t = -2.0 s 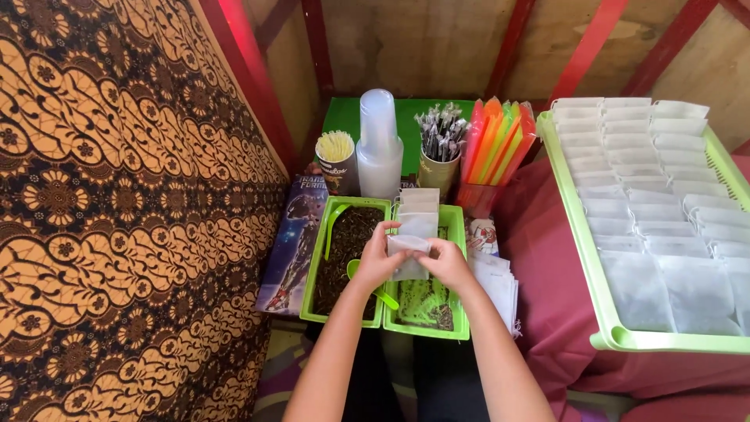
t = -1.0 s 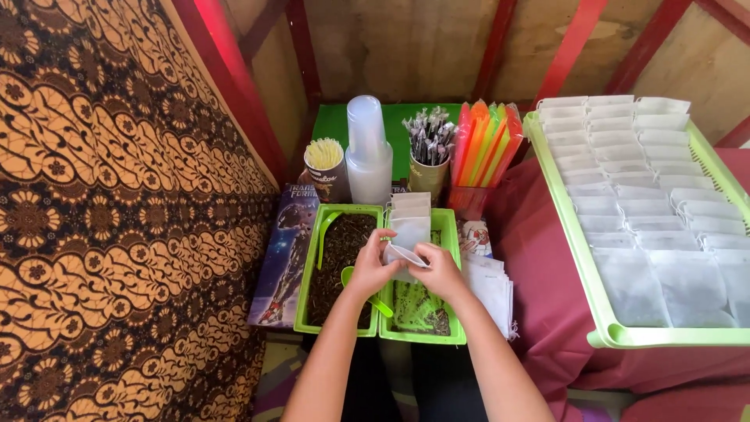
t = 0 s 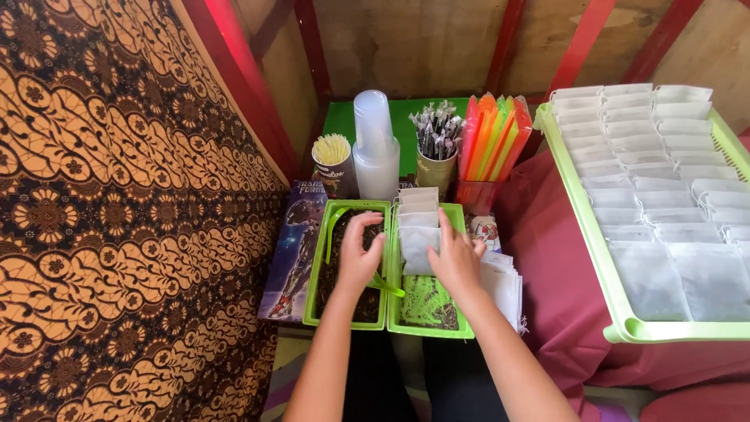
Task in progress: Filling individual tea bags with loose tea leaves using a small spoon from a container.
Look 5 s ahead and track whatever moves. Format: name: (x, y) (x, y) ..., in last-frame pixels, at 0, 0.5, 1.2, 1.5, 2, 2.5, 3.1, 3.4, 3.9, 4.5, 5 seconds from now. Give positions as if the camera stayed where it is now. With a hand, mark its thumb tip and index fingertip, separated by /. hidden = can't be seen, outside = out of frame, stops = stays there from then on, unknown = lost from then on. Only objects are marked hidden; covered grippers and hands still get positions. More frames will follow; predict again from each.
white tea bag: hidden hidden hidden hidden hidden hidden hidden (506, 286) (506, 286) (502, 304) (440, 272)
left hand: (382, 235)/(382, 220) (334, 235)/(316, 226) (398, 269)/(385, 253) (429, 321)/(419, 304) (432, 328)/(421, 332) (433, 326)/(422, 330) (449, 334)/(437, 326) (449, 333)/(440, 327) (451, 334)/(442, 328) (453, 336)/(441, 327) (418, 308)/(400, 273)
right hand: (430, 251)/(441, 212) (437, 249)/(448, 227) (422, 273)/(409, 252) (424, 271)/(421, 270) (429, 262)/(415, 258) (444, 251)/(427, 242) (486, 303)/(485, 285) (474, 324)/(480, 293) (498, 300)/(482, 290) (508, 285)/(502, 281) (458, 260)/(444, 265)

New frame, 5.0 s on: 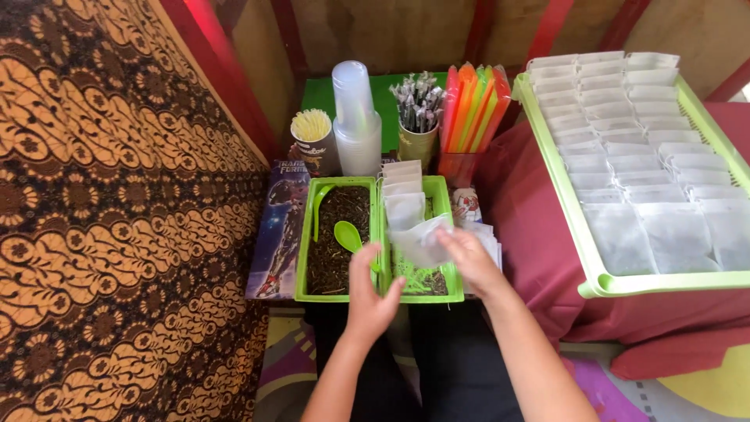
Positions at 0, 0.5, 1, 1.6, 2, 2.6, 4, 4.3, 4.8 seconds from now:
white tea bag: (422, 241) (379, 230) (380, 219) (378, 221) (383, 231) (358, 248) (288, 252) stops
green plastic spoon: (350, 239) (350, 239) (350, 239) (350, 239) (350, 239) (350, 239) (336, 248) stops
left hand: (402, 277)/(383, 245) (370, 231)/(364, 217) (385, 242)/(367, 201) (383, 241)/(371, 198) (385, 247)/(378, 205) (375, 256)/(364, 223) (316, 255)/(286, 229) stops
right hand: (440, 229)/(426, 235) (397, 226)/(400, 221) (399, 215)/(401, 223) (389, 234)/(387, 227) (400, 224)/(390, 230) (382, 243)/(376, 244) (355, 254)/(345, 244) (353, 256)/(347, 248) (348, 266)/(347, 260)

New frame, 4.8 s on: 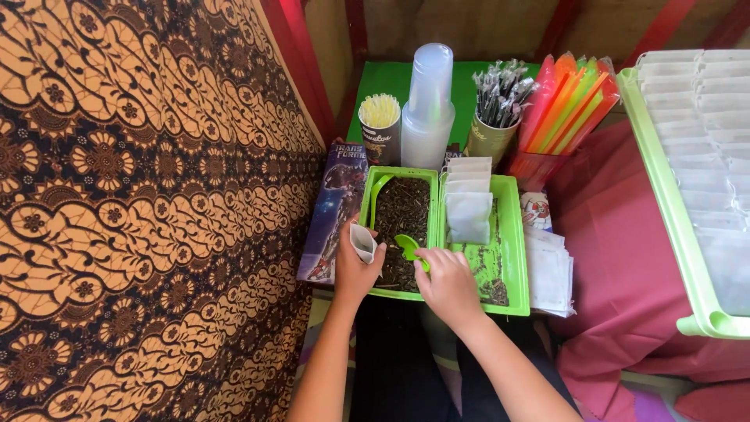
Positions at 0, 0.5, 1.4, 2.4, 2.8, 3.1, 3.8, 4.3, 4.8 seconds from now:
white tea bag: (362, 244) (362, 245) (368, 243) (375, 247) (376, 248) (376, 250) (372, 252) (370, 245) (370, 245)
green plastic spoon: (412, 250) (426, 248) (424, 248) (429, 249) (429, 243) (415, 239) (391, 240) (425, 237) (416, 276)
left hand: (383, 248)/(357, 219) (382, 249)/(356, 220) (386, 250)/(358, 219) (390, 253)/(377, 223) (389, 257)/(379, 223) (388, 259)/(380, 224) (390, 254)/(373, 224) (387, 251)/(365, 226) (385, 252)/(367, 229)
right hand: (416, 263)/(413, 256) (440, 249)/(432, 246) (447, 253)/(437, 249) (455, 253)/(443, 248) (461, 247)/(447, 242) (440, 244)/(429, 238) (398, 261)/(391, 248) (448, 255)/(438, 241) (423, 280)/(422, 275)

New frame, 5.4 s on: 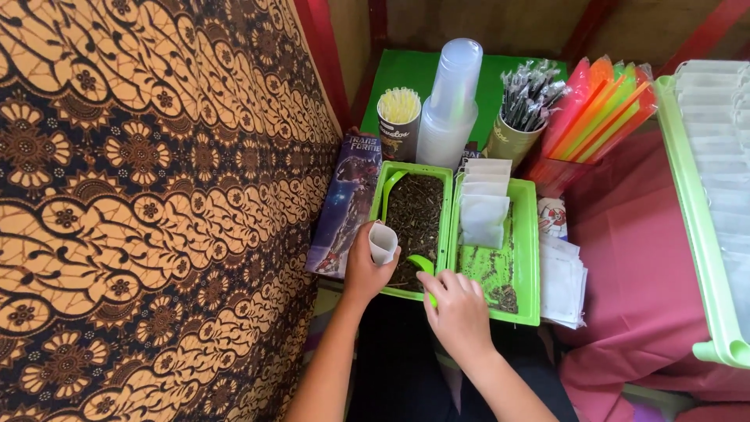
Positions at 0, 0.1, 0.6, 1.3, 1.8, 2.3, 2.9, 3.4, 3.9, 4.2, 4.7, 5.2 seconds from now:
green plastic spoon: (425, 267) (429, 264) (433, 270) (420, 279) (425, 273) (431, 272) (452, 257) (426, 239) (409, 244) (453, 216) (445, 192) (440, 182)
right hand: (428, 293)/(420, 275) (432, 290)/(424, 271) (438, 291)/(431, 277) (430, 300)/(416, 290) (432, 291)/(424, 282) (441, 273)/(432, 268) (474, 258)/(460, 254) (447, 246)/(437, 236) (420, 268)/(408, 256) (466, 239)/(459, 220) (446, 217)/(439, 200) (443, 207)/(438, 190)

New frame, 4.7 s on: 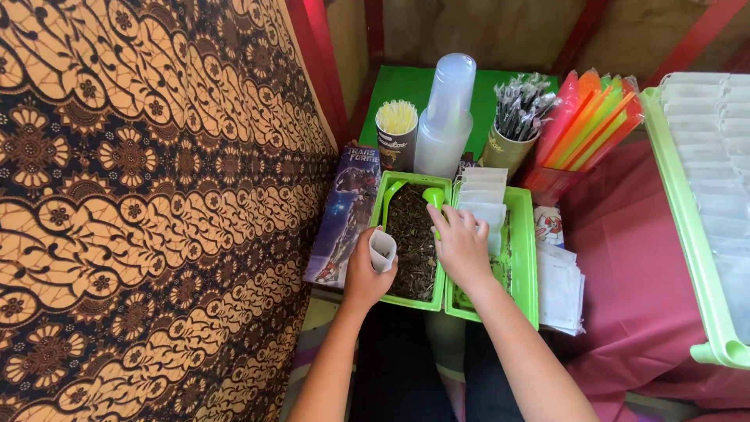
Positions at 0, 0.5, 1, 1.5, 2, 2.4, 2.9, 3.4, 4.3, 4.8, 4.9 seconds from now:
green plastic spoon: (435, 202) (430, 191) (431, 215) (433, 215) (434, 218) (435, 219) (438, 222) (429, 235) (398, 244) (394, 253) (409, 255)
right hand: (434, 226)/(429, 210) (432, 216)/(428, 199) (435, 241)/(428, 220) (436, 236)/(433, 220) (456, 222)/(444, 216) (464, 223)/(450, 214) (473, 222)/(455, 215) (469, 224)/(444, 224) (408, 270)/(398, 255) (404, 294)/(393, 274) (421, 298)/(410, 277)

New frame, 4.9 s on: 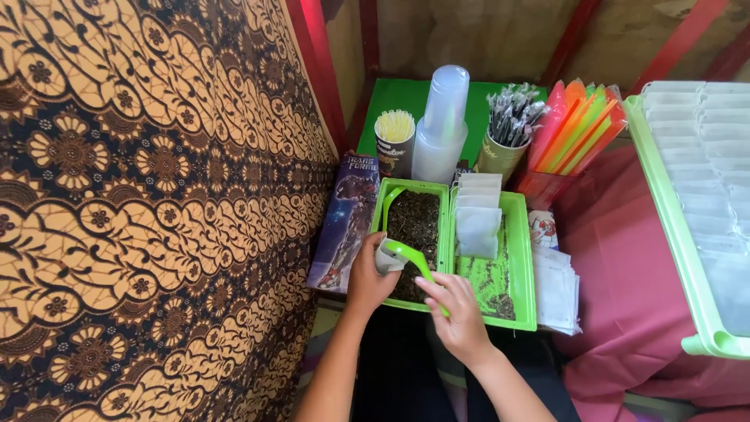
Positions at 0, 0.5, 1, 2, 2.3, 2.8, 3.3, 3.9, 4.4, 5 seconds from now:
green plastic spoon: (416, 259) (477, 276) (471, 279) (452, 269) (448, 283) (444, 280) (436, 282) (439, 267) (451, 267) (424, 256)
right hand: (430, 301)/(418, 281) (465, 313)/(461, 305) (460, 318)/(451, 300) (464, 269)/(470, 299) (459, 284)/(464, 309) (452, 301)/(440, 286) (443, 292)/(439, 286) (452, 282)/(444, 273) (475, 271)/(462, 265) (440, 276)/(431, 258)

